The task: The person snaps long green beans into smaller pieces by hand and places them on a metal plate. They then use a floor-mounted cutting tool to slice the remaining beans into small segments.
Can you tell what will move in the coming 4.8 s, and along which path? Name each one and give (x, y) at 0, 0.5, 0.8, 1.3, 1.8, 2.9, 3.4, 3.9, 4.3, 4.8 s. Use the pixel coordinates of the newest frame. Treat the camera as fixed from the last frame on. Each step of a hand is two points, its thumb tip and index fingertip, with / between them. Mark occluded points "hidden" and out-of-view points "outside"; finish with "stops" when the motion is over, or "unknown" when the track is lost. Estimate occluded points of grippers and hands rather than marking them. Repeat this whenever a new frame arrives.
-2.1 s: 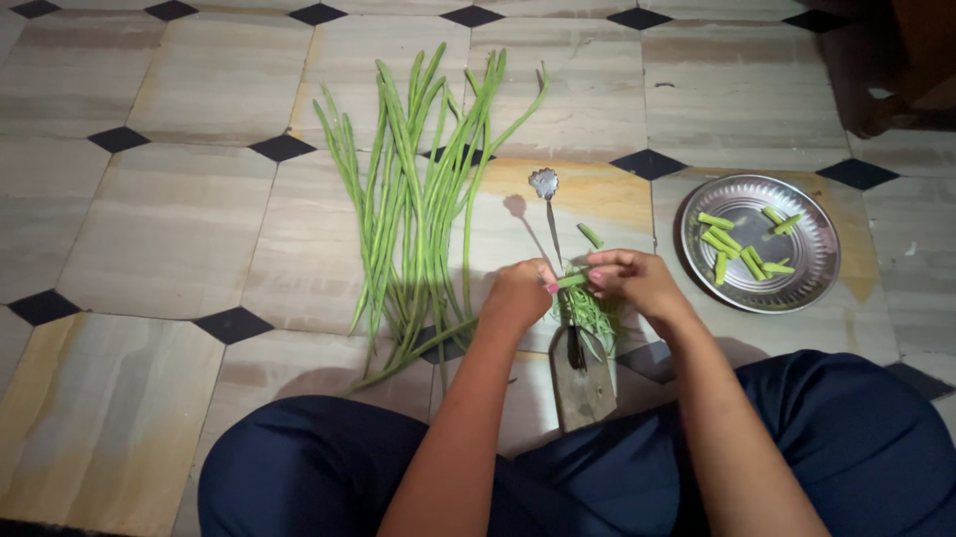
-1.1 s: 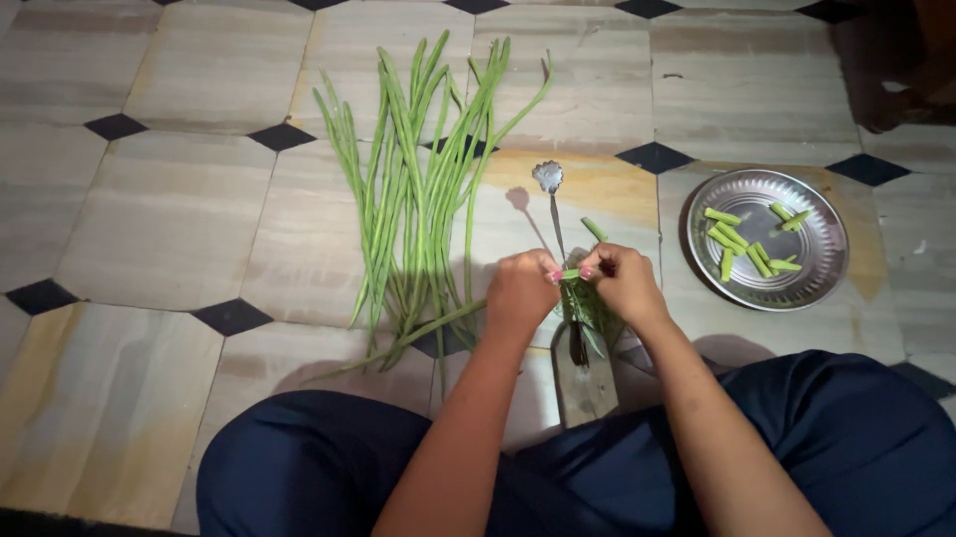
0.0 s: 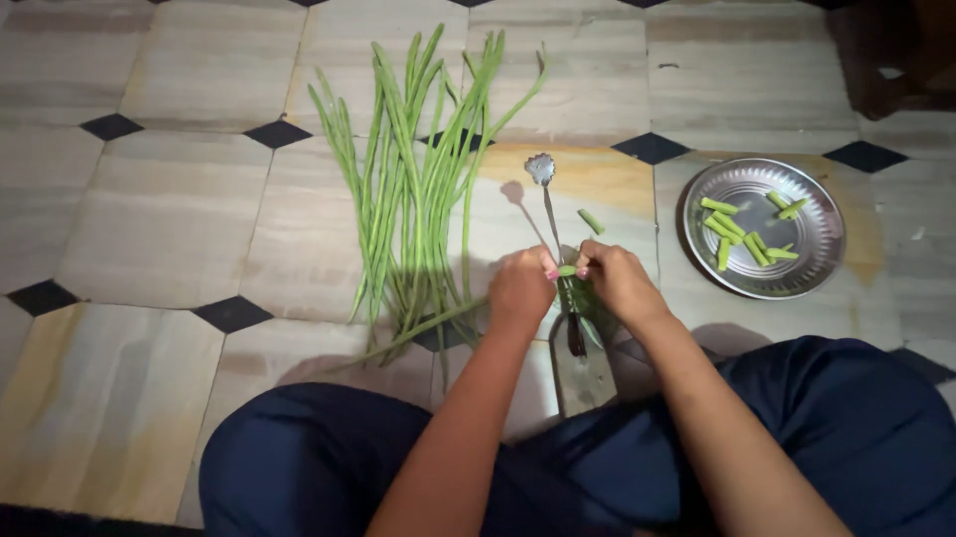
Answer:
short green bean piece: hidden hidden hidden hidden hidden hidden (583, 264) (617, 234) (617, 217) (612, 218)
left hand: (546, 272)/(551, 274) (545, 256)/(549, 252) (545, 260)/(548, 260) (551, 275)/(555, 278) (548, 264)/(552, 259) (564, 283)/(558, 283) (548, 279)/(539, 279) (537, 264)/(541, 257) (532, 271)/(525, 270) (559, 281)/(550, 270)
right hand: (590, 268)/(585, 268) (590, 248)/(583, 245) (592, 254)/(580, 254) (594, 278)/(587, 272) (592, 257)/(584, 253) (587, 279)/(586, 274) (593, 267)/(582, 269) (635, 245)/(633, 230) (632, 233)/(633, 221) (582, 269)/(577, 259)

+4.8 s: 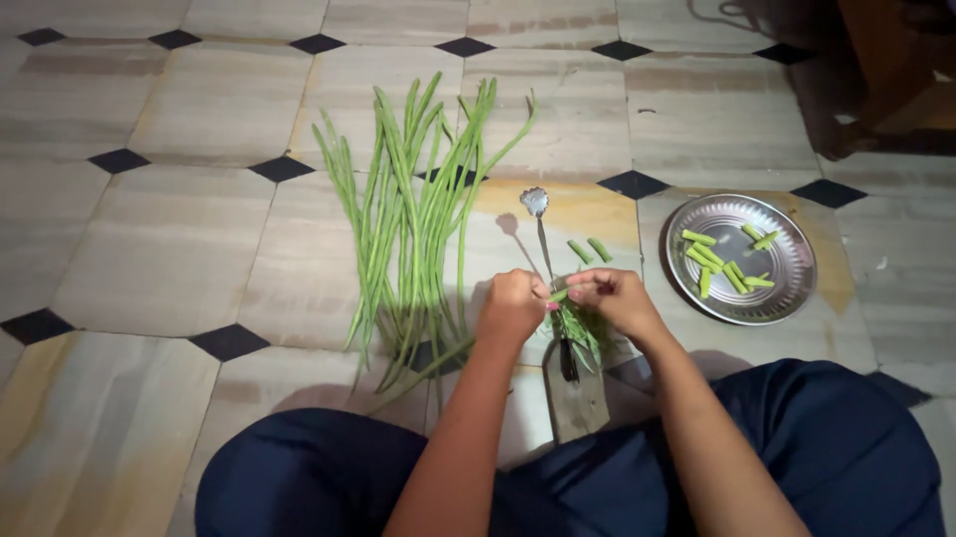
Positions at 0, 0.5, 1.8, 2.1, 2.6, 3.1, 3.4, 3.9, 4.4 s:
long green bean pod: (465, 345) (459, 332) (468, 322) (461, 329) (464, 300) (456, 325) (457, 324) (456, 315) (452, 323)
left hand: (554, 306)/(545, 296) (554, 302)/(548, 297) (537, 290)/(546, 285) (542, 297)/(545, 299) (543, 279)/(544, 278) (551, 311)/(553, 312) (550, 305)/(555, 302) (545, 284)/(549, 282) (547, 289)/(548, 290)
right hand: (574, 295)/(570, 285) (582, 294)/(581, 289) (575, 287)/(577, 281) (578, 301)/(574, 299) (586, 291)/(572, 278) (586, 313)/(579, 312) (587, 305)/(581, 298) (584, 282)/(577, 280) (584, 284)/(576, 282)

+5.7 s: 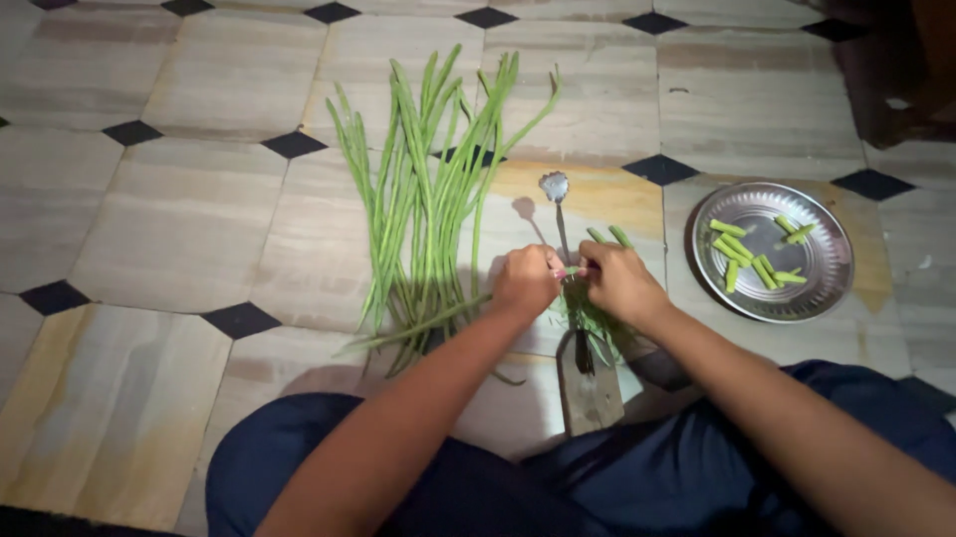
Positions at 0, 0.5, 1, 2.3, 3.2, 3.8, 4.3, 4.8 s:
long green bean pod: (469, 304) (471, 310) (476, 323) (455, 291) (499, 291) (494, 293) (493, 297) (478, 302)
left hand: (555, 273)/(560, 273) (566, 284)/(559, 280) (570, 302)/(564, 295) (535, 287)/(541, 271) (560, 290)/(565, 290) (563, 284)/(562, 285) (557, 287)/(562, 290) (558, 283)/(563, 282)
right hand: (593, 273)/(589, 268) (593, 282)/(585, 277) (593, 301)/(592, 292) (646, 240)/(645, 230) (598, 282)/(589, 275) (599, 284)/(583, 277) (589, 288)/(578, 280) (587, 279)/(581, 274)

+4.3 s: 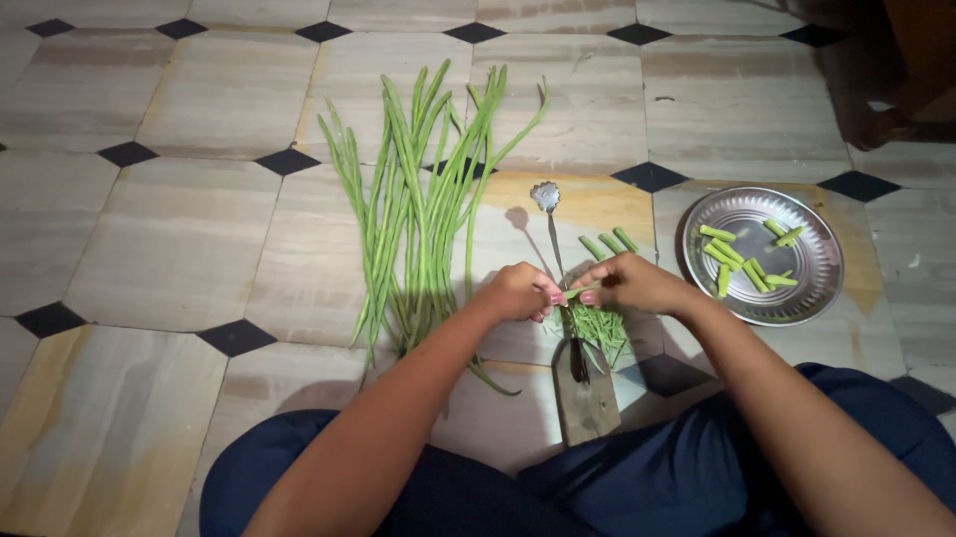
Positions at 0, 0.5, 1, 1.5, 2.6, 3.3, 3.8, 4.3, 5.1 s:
long green bean pod: (490, 312) (475, 317) (475, 309) (473, 331) (477, 323) (473, 314) (476, 303) (467, 315) (488, 302)
short green bean piece: hidden hidden hidden hidden hidden hidden hidden (585, 299) (648, 240)
left hand: (554, 300)/(559, 303) (554, 296)/(560, 295) (556, 279)/(556, 281) (567, 311)/(561, 309) (563, 309)/(560, 305) (562, 295)/(553, 288) (558, 279)/(550, 270) (547, 327)/(545, 310) (531, 312)/(541, 302)
right hand: (586, 300)/(574, 293) (583, 291)/(577, 287) (593, 294)/(583, 278) (593, 307)/(584, 303) (594, 308)/(582, 296) (580, 289)/(581, 288) (593, 273)/(583, 271) (598, 315)/(585, 307) (653, 239)/(658, 234)

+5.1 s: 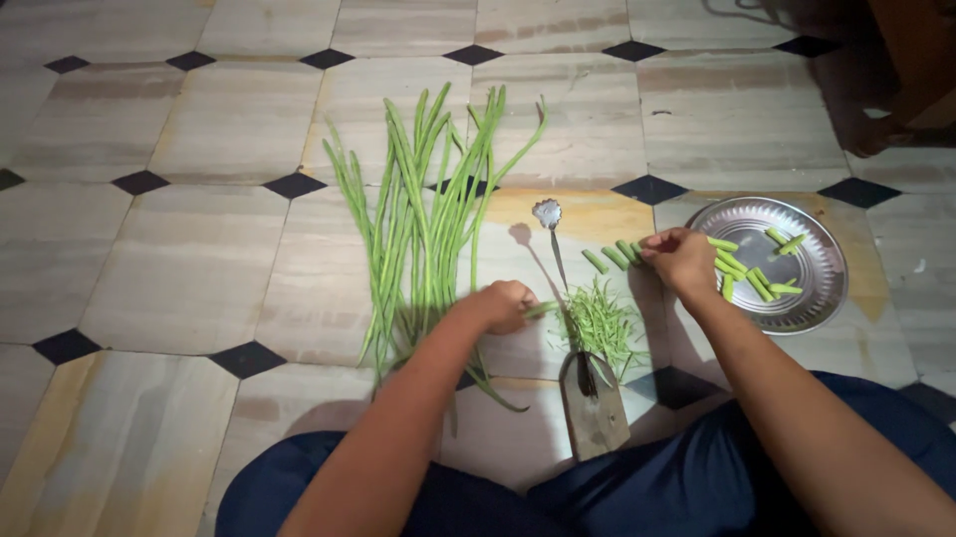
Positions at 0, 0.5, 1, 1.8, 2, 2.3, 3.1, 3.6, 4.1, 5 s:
long green bean pod: (485, 316) (499, 320) (499, 320) (480, 330) (480, 317) (479, 316) (480, 303) (481, 342) (481, 319) (457, 310)
left hand: (528, 325)/(538, 314) (549, 314)/(556, 320) (550, 310)/(561, 318) (561, 313)/(555, 312) (555, 298)/(548, 297) (551, 301)/(550, 301) (548, 275)/(554, 278) (566, 335)/(555, 334) (551, 294)/(548, 290) (527, 273)/(518, 273)
right hand: (646, 250)/(651, 245) (589, 314)/(582, 310) (594, 305)/(588, 301) (589, 303)/(583, 303) (585, 286)/(578, 279) (587, 291)/(575, 286) (586, 274)/(579, 267) (591, 328)/(588, 321) (587, 287)/(577, 281) (598, 290)/(586, 279)

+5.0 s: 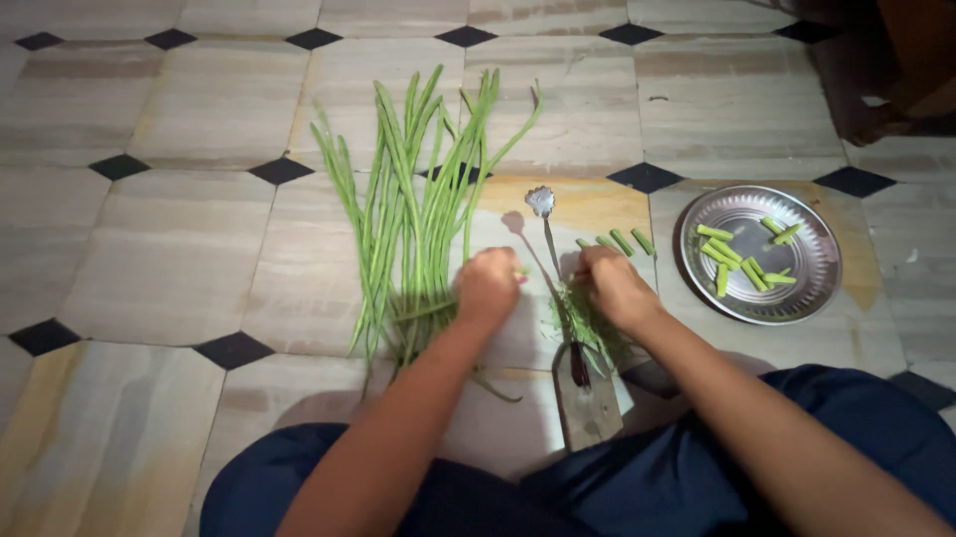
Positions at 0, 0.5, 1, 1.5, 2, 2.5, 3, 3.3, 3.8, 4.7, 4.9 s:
long green bean pod: (453, 303) (493, 308) (512, 316) (511, 315) (511, 318) (503, 310) (480, 306) (497, 329) (483, 300) (482, 329) (484, 324)
short green bean piece: (580, 276) (647, 230) (627, 235) (631, 242) stops
left hand: (524, 266)/(515, 266) (524, 306)/(548, 298) (549, 307)/(557, 298) (561, 308)/(555, 306) (558, 305)/(554, 307) (545, 305)/(557, 301) (545, 288)/(547, 288) (565, 326)/(560, 332) (545, 278)/(548, 278) (552, 316)/(546, 307) (561, 319)/(545, 307)
right hand: (595, 283)/(584, 272) (652, 238)/(656, 232) (634, 237)/(626, 235) (586, 298)/(576, 294) (580, 303)/(575, 299) (582, 293)/(569, 288) (583, 289)/(571, 282) (586, 318)/(580, 324) (578, 277)/(571, 269) (590, 311)/(580, 304) (596, 291)/(587, 284)

